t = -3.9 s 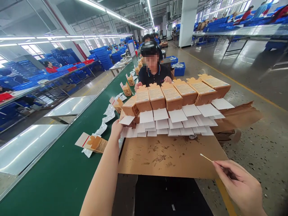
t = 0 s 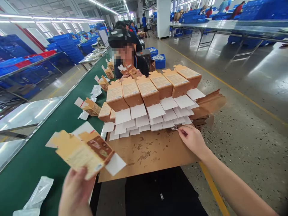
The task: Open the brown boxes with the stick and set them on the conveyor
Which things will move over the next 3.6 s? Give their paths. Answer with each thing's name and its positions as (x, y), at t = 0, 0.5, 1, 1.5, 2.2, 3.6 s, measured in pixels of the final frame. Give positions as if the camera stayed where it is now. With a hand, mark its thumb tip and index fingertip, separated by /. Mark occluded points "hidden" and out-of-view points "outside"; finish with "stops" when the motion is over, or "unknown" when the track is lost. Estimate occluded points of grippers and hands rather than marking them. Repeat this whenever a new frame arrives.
thin wooden stick: (176, 130) (177, 130) (149, 163) (159, 160) (168, 151) (181, 132)
brown carton with white flaps: (86, 153) (123, 154) (127, 157) (132, 161) (71, 164) hidden
left hand: (86, 163)/(88, 148) (130, 157)/(122, 153) (136, 163)/(122, 158) (141, 165)/(128, 160) (88, 164)/(67, 169) unknown
right hand: (180, 130)/(178, 133) (179, 131)/(177, 134) (151, 162)/(151, 170) (164, 160)/(162, 168) (171, 152)/(172, 157) (185, 132)/(183, 137)

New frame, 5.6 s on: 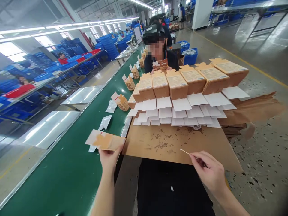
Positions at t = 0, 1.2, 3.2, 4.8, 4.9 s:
thin wooden stick: (186, 152) (207, 138) (173, 152) (209, 136) (205, 132)
brown carton with white flaps: (108, 141) (128, 93) stops
brown carton with white flaps: hidden (126, 102) (143, 141) hidden hidden
left hand: (124, 143)/(110, 141) (125, 107)/(122, 108) (149, 150)/(137, 143) (116, 117)/(111, 114) unknown
right hand: (191, 154)/(189, 160) (215, 140)/(211, 145) (179, 153)/(176, 160) (216, 139)/(213, 144) (211, 134)/(209, 139)

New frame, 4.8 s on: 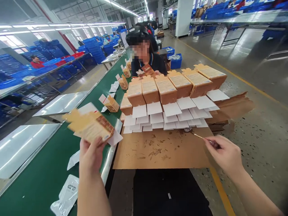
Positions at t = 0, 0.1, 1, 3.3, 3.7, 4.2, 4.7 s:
thin wooden stick: (199, 136) (195, 132) (154, 158) (196, 132) (193, 129) (193, 137) (160, 155)
brown carton with white flaps: (92, 127) (98, 129) (137, 144) hidden (114, 95) stops
brown carton with white flaps: hidden hidden hidden (75, 135) (129, 150) (133, 146) (139, 146)
right hand: (205, 138)/(203, 143) (200, 134)/(199, 138) (158, 157)/(155, 164) (201, 133)/(199, 139) (196, 131)/(195, 135) (194, 138)/(193, 143) (163, 155)/(161, 161)

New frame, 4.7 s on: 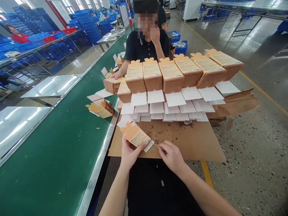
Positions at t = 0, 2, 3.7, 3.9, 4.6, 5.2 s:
thin wooden stick: (157, 145) (190, 121) (177, 142) (181, 139) (206, 139) (211, 138)
brown carton with white flaps: (136, 136) (103, 81) stops
brown carton with white flaps: hidden (107, 98) (110, 142) (71, 145) (95, 102) (95, 102)
brown carton with white flaps: hidden hidden hidden hidden (118, 100) (104, 110)
left hand: (144, 142)/(133, 134) (103, 103)/(104, 106) (122, 145)/(106, 144) (92, 146)/(70, 150) (85, 138)/(66, 139) (106, 113)/(106, 116)
right hand: (160, 146)/(157, 152) (192, 123)/(190, 126) (180, 142)/(179, 148) (187, 140)/(186, 145) (209, 141)/(208, 144) (216, 140)/(213, 144)

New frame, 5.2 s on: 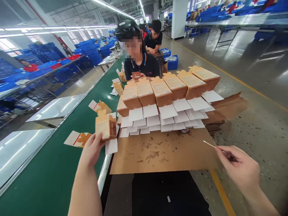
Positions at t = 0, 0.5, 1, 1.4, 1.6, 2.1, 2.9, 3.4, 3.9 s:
thin wooden stick: (210, 145) (180, 152) (156, 158) (165, 154) (170, 153) (185, 149) (198, 148) (191, 130) (174, 149)
brown carton with white flaps: (105, 127) (133, 147) (134, 147) (141, 153) (141, 152) (90, 149) (91, 135) stops
brown carton with white flaps: hidden hidden hidden hidden hidden hidden (120, 114) (97, 140) (132, 147)
left hand: (107, 130)/(108, 132) (137, 154)/(131, 149) (141, 155)/(133, 149) (147, 160)/(137, 152) (148, 160)/(140, 152) (101, 152)/(88, 155) (119, 111)/(119, 116) (101, 149)/(100, 144) (138, 155)/(131, 149)
right hand: (214, 147)/(213, 151) (189, 130)/(188, 134) (162, 159)/(160, 165) (169, 154)/(167, 161) (173, 153)/(172, 160) (190, 150)/(190, 155) (204, 151)/(202, 155) (193, 131)/(192, 136) (179, 151)/(176, 154)

